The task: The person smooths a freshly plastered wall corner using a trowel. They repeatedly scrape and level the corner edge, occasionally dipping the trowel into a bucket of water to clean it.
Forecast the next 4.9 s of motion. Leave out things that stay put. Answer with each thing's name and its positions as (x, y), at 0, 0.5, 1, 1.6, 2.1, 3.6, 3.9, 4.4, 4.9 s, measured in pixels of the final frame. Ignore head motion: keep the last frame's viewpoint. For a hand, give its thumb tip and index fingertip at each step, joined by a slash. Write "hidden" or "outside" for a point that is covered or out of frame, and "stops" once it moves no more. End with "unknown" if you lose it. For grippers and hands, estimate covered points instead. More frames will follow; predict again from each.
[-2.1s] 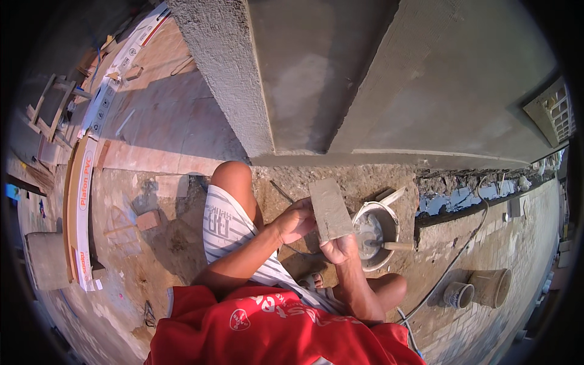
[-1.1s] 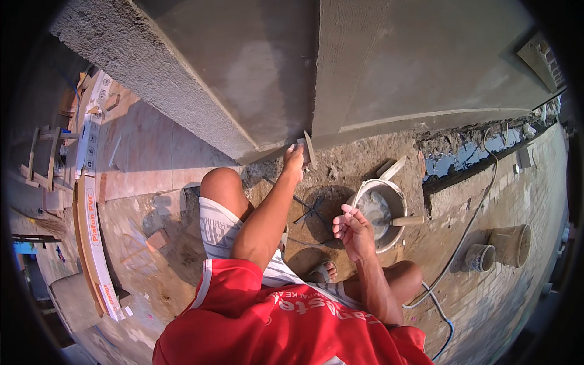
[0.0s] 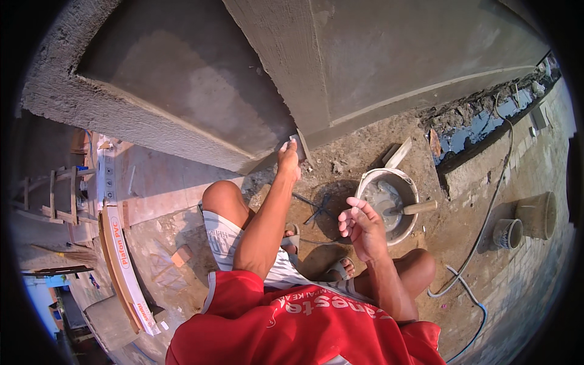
small rectangular plastering trowel: (302, 147) (292, 130) (273, 127) (316, 151) (318, 145) (305, 140) (313, 158) (331, 141) (309, 124)
left hand: (290, 139)/(293, 136) (279, 121)/(285, 118) (259, 123)/(264, 117) (306, 148)/(308, 146) (306, 138)/(305, 139) (303, 149)/(295, 141) (313, 159)/(307, 147) (326, 173)/(325, 167) (262, 174)/(255, 156)

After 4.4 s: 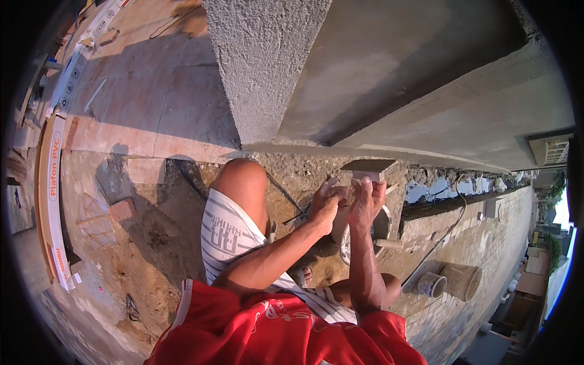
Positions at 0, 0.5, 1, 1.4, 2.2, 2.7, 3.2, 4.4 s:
small rectangular plastering trowel: (368, 168) (357, 143) (362, 135) (376, 178) (340, 201) (324, 136) (330, 134) (323, 143)
left hand: (344, 191)/(339, 183) (318, 177)/(321, 155) (312, 164)/(314, 145) (323, 180)/(325, 171) (330, 200)/(338, 182) (312, 140)/(322, 125) (327, 134)/(331, 122) (313, 148)/(320, 135)
right hand: (365, 180)/(367, 175) (364, 158)/(364, 149) (368, 152)/(366, 143) (379, 189)/(384, 177) (349, 210)/(341, 205) (348, 222)/(344, 216) (352, 225)/(347, 218) (355, 223)/(351, 216)

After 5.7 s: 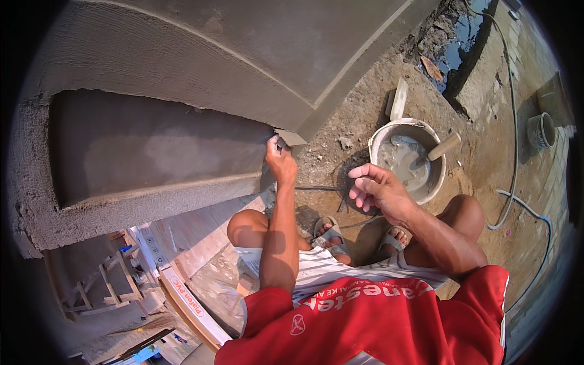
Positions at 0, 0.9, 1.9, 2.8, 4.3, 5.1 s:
small rectangular plastering trowel: (288, 139) (251, 131) (334, 161) (292, 118) (294, 104) (322, 156)
left hand: (288, 143)/(282, 134) (247, 139)/(237, 129) (326, 177)/(320, 167) (264, 187)/(255, 175) (262, 178)/(261, 168) (271, 178)/(269, 162)

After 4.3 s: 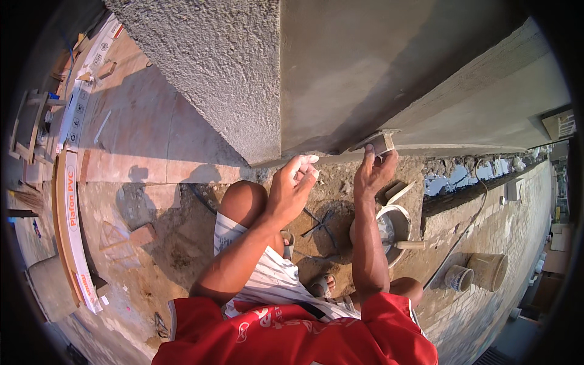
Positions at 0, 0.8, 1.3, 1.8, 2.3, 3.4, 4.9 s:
small rectangular plastering trowel: (376, 141) (358, 194) (331, 205) (330, 142) (336, 141) (340, 140) (408, 89)
left hand: (316, 173)/(316, 161) (318, 177)/(322, 162) (327, 204)/(334, 179) (325, 145)/(329, 135) (332, 140)/(334, 127) (335, 140)/(338, 131) (403, 87)/(407, 68)
right hand: (368, 150)/(376, 148) (363, 201)/(355, 188) (329, 214)/(320, 211) (355, 237)/(350, 234) (366, 245)/(362, 241) (366, 245)/(361, 239) (362, 239)/(359, 235)

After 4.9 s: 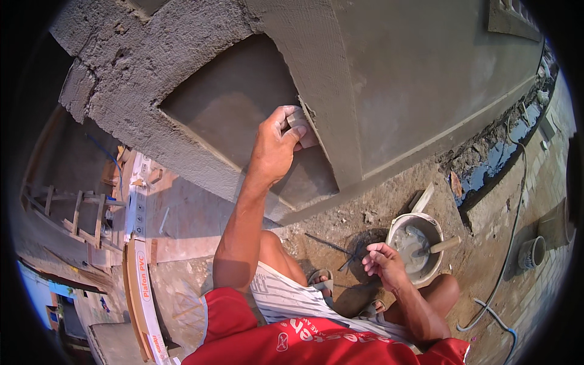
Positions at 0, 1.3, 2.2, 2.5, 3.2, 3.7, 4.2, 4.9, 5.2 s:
small rectangular plastering trowel: (307, 126) (279, 79) (279, 80) (280, 74) (288, 74) (300, 108) (318, 141) (355, 208) (360, 139)
left hand: (299, 128)/(300, 113) (265, 71)/(267, 48) (261, 76)/(260, 46) (266, 69)/(265, 43) (271, 70)/(269, 44) (289, 102)/(286, 78) (311, 134)/(311, 113) (332, 197)/(353, 173) (331, 186)/(333, 175)
right hand: (371, 253)/(367, 250) (372, 249)/(369, 245) (373, 248)/(370, 245) (372, 248)/(369, 245) (375, 247)/(371, 244) (371, 247)/(367, 245) (373, 248)/(369, 245) (370, 212)/(348, 198) (358, 148)/(369, 138)

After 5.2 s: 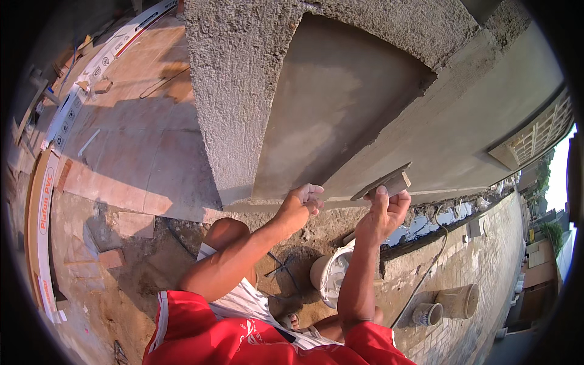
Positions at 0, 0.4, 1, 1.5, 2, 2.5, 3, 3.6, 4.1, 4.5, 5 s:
small rectangular plastering trowel: (385, 182) (386, 164) (353, 182) (356, 172) (445, 133) (377, 177) (371, 163) (358, 170) (350, 243) (389, 265) (354, 269)
left hand: (320, 202)/(321, 192) (313, 192)/(318, 182) (318, 194)/(322, 186) (312, 191)/(315, 182) (314, 188)/(315, 180) (313, 190)/(316, 182) (313, 190)/(315, 181) (307, 185)/(308, 179) (315, 204)/(319, 201) (327, 228)/(331, 221) (329, 237)/(332, 230)
right hand: (382, 190)/(390, 185) (383, 167)/(391, 174) (357, 185)/(364, 186) (350, 177)/(365, 169) (438, 137)/(456, 128) (381, 174)/(395, 166) (367, 167)/(377, 164) (352, 177)/(363, 172) (360, 247)/(353, 236) (386, 281)/(389, 262) (360, 266)/(353, 267)

